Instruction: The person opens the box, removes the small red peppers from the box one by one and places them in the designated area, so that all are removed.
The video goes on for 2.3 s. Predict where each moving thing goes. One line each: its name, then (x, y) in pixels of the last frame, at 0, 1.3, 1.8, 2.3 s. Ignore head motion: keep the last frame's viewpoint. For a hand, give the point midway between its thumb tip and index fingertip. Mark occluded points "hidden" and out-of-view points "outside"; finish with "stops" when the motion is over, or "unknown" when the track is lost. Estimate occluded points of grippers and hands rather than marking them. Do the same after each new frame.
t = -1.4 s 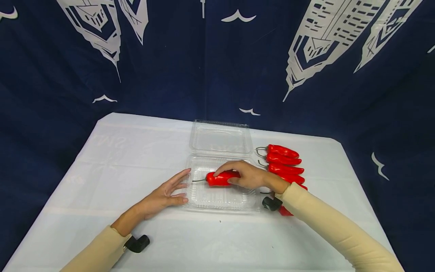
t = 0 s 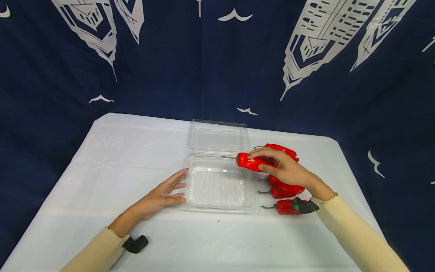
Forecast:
small red pepper: (256, 162) (301, 205) (299, 216) (294, 217)
right hand: (259, 163) (304, 207) (302, 220) (298, 222)

